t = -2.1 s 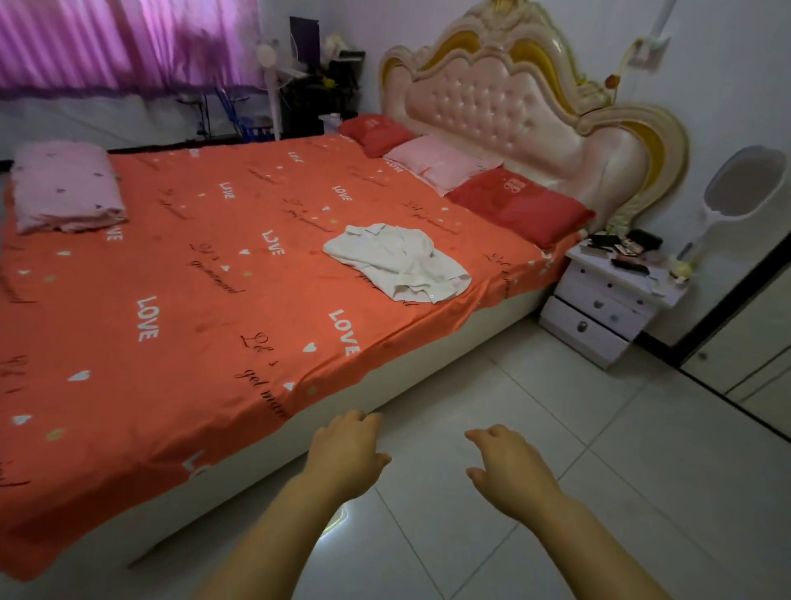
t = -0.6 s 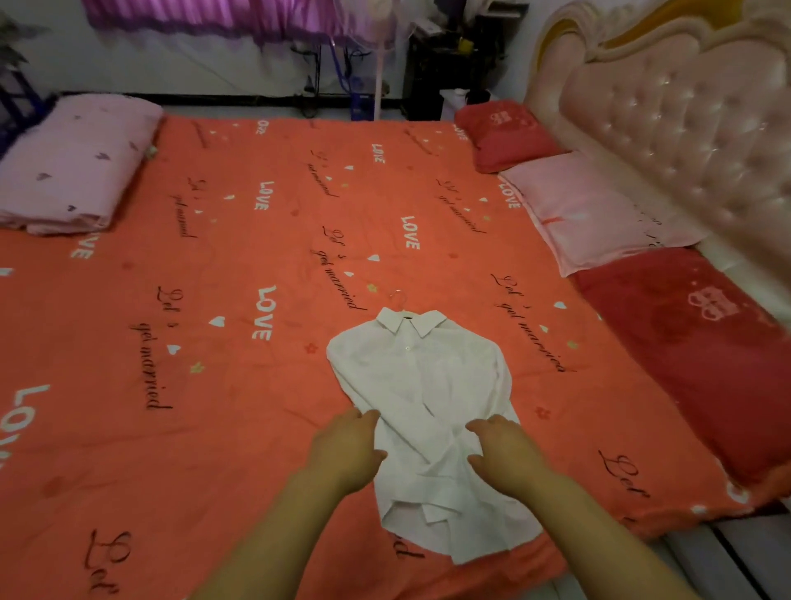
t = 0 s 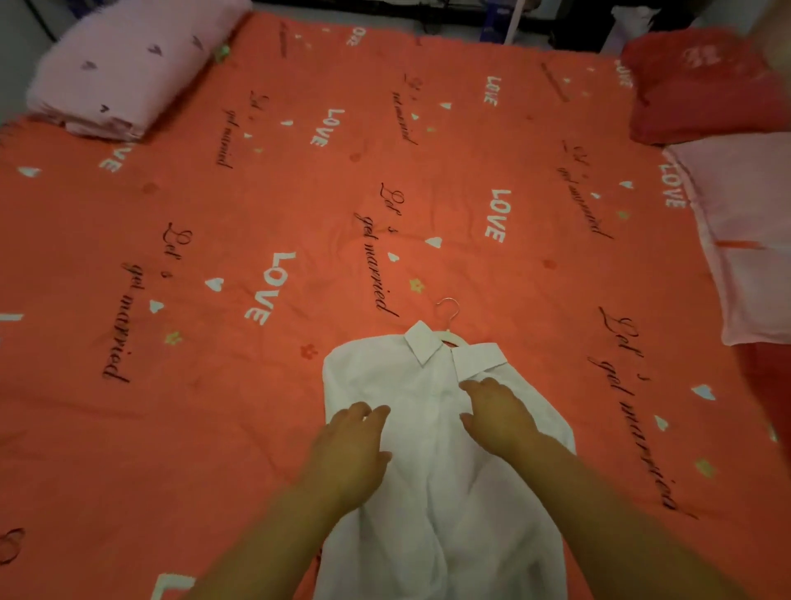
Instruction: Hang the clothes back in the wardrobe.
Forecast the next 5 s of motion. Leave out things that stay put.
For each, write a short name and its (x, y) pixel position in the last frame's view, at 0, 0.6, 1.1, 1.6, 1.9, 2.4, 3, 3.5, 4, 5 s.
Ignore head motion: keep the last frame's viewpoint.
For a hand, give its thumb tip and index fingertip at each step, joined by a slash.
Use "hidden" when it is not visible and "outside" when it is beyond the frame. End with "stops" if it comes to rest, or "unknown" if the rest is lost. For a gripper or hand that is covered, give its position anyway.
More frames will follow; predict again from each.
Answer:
white shirt on a hanger: (442, 476) (440, 451) (441, 439) outside hidden hidden hidden hidden hidden hidden
left hand: (393, 439)/(390, 390) (399, 405)/(392, 371) (368, 387)/(357, 340) unknown
right hand: (460, 407)/(461, 380) (446, 341)/(455, 330) (431, 344)/(436, 348) unknown

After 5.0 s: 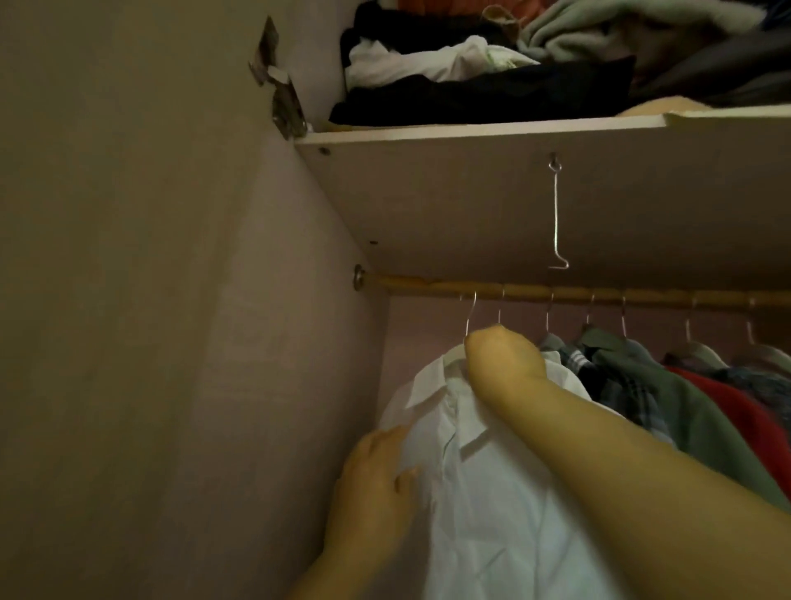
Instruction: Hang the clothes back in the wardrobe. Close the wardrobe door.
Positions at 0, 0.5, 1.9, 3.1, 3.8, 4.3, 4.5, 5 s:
white shirt on a hanger: (494, 501) (455, 432) outside outside hidden hidden hidden hidden
left hand: (413, 451)/(413, 402) (403, 417)/(392, 370) outside unknown
right hand: (487, 363)/(475, 352) (463, 332)/(459, 326) outside unknown

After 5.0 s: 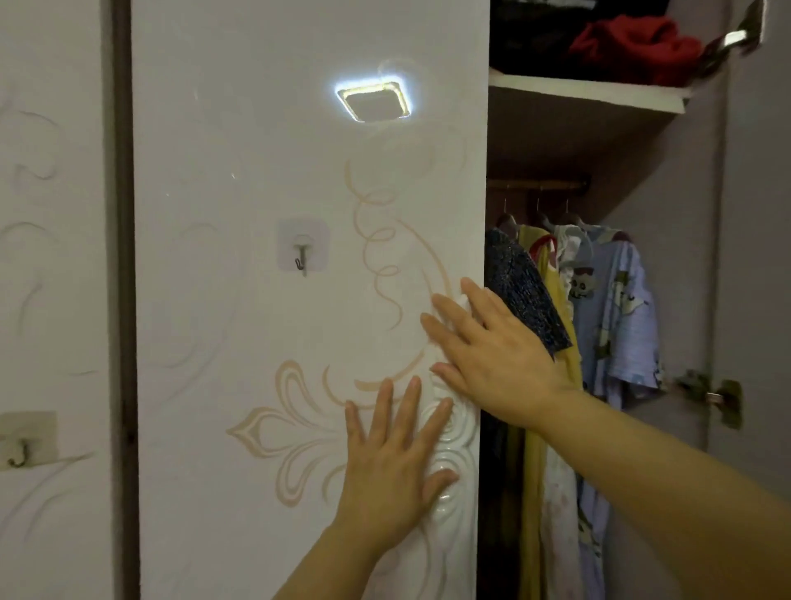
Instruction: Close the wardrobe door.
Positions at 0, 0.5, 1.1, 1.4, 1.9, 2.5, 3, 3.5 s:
white ornate wardrobe door: (309, 315) (279, 323) (359, 272) stops
white ornate wardrobe door: (758, 303) (758, 303) (758, 303) (758, 303) outside outside (631, 280) (605, 276)
left hand: (452, 469)/(438, 397) (433, 436)/(426, 384) (626, 406)/(618, 361) outside outside outside (600, 265)/(596, 227) (476, 289)/(482, 255)
right hand: (437, 355)/(440, 312) (430, 346)/(428, 308) (668, 342)/(672, 301) outside outside outside (607, 392)/(606, 329) (481, 354)/(497, 325)

